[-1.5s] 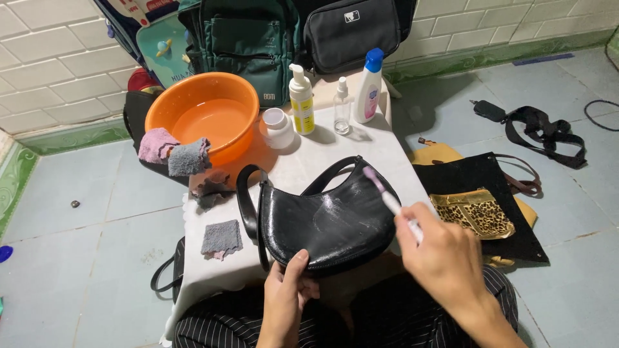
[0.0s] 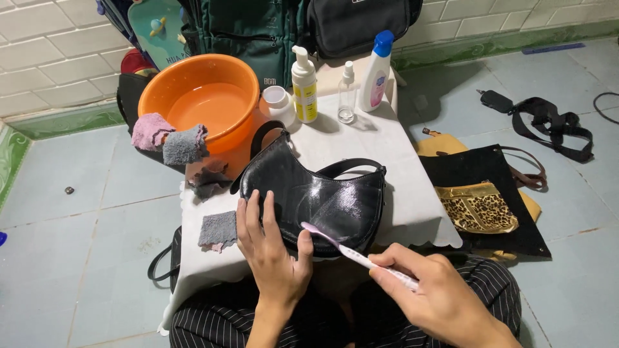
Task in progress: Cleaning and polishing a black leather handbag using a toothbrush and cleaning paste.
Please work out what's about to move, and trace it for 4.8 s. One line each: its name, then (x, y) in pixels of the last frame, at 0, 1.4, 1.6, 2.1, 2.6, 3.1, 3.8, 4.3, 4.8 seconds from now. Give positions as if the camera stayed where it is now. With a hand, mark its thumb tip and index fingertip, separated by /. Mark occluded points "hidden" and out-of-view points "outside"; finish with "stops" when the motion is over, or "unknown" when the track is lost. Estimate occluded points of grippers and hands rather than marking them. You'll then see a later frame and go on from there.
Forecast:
black leather handbag: (311, 207) (308, 210) (311, 207) (310, 210) (306, 208) (310, 209) (312, 210) (302, 212) (332, 211)
purple and white toothbrush: (358, 256) (402, 220) (385, 251) (405, 218) (387, 247) (405, 224) (417, 236) (477, 243) (462, 246)
left hand: (306, 232)/(270, 197) (288, 243)/(255, 204) (290, 243)/(258, 204) (289, 240)/(267, 213) (288, 243)/(264, 217) (289, 242)/(260, 210) (248, 185)/(267, 201) (237, 222)/(251, 214) (286, 243)/(295, 235)
right hand: (384, 267)/(378, 260) (416, 247)/(411, 237) (410, 266)/(402, 255) (418, 243)/(415, 235) (411, 267)/(407, 262) (414, 252)/(410, 241) (432, 263)/(423, 249) (490, 276)/(484, 260) (478, 277)/(472, 263)

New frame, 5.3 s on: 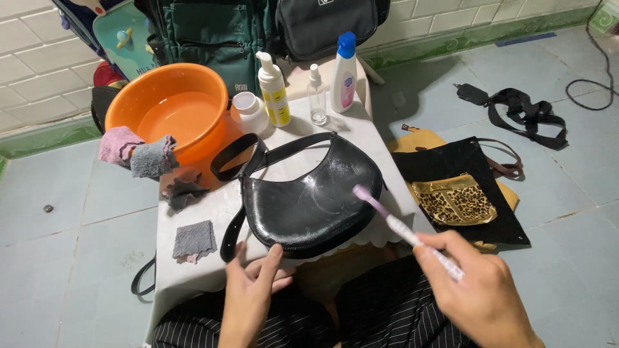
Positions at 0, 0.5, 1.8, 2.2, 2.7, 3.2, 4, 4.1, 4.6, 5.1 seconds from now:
purple and white toothbrush: (405, 232) (406, 249) (386, 176) (375, 162) (382, 249) (403, 246) (362, 247) (380, 198) (355, 215) (334, 245)
left hand: (275, 252)/(249, 248) (305, 254)/(251, 191) (303, 243)/(248, 189) stops
right hand: (421, 265)/(418, 250) (415, 288)/(416, 278) (393, 198)/(391, 195) (387, 176)/(388, 174) (412, 260)/(401, 255) (433, 259)/(423, 256) (390, 248)/(380, 243) (394, 222)/(390, 219) (381, 225)/(378, 222) (360, 246)/(353, 242)

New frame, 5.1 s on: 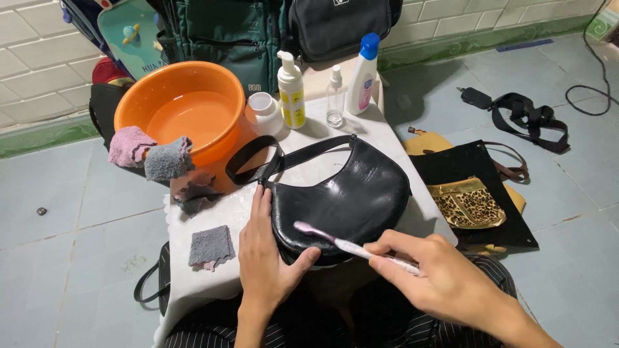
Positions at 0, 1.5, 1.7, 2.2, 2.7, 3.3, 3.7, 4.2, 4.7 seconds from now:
purple and white toothbrush: (356, 249) (356, 265) (362, 277) (382, 278) (430, 268) (407, 288) (393, 297) (444, 247) (437, 241)
left hand: (321, 247)/(264, 193) (315, 259)/(264, 195) (314, 261)/(265, 195) (318, 264)/(266, 195) (330, 269)/(268, 195) (338, 267)/(272, 195) (336, 263)/(271, 194) (330, 257)/(271, 194) (329, 256)/(272, 193)
right hand: (385, 250)/(375, 247) (380, 280)/(367, 274) (389, 292)/(375, 286) (402, 296)/(390, 287) (447, 294)/(439, 279) (421, 325)/(421, 314) (419, 321)/(421, 309) (450, 285)/(450, 272) (450, 274)/(449, 258)

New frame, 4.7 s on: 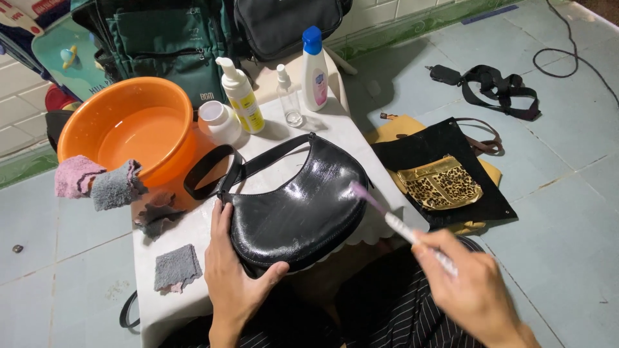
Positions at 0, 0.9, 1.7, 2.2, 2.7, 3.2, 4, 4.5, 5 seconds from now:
purple and white toothbrush: (402, 228) (374, 211) (348, 159) (352, 165) (346, 160) (351, 156) (412, 193) (412, 207) (419, 220)
right hand: (418, 260)/(415, 244) (392, 242)/(393, 236) (363, 174)/(366, 171) (366, 180)/(373, 177) (359, 175)/(366, 175) (367, 172)/(371, 170) (426, 211)/(426, 204) (430, 233)/(429, 228) (438, 260)/(435, 250)

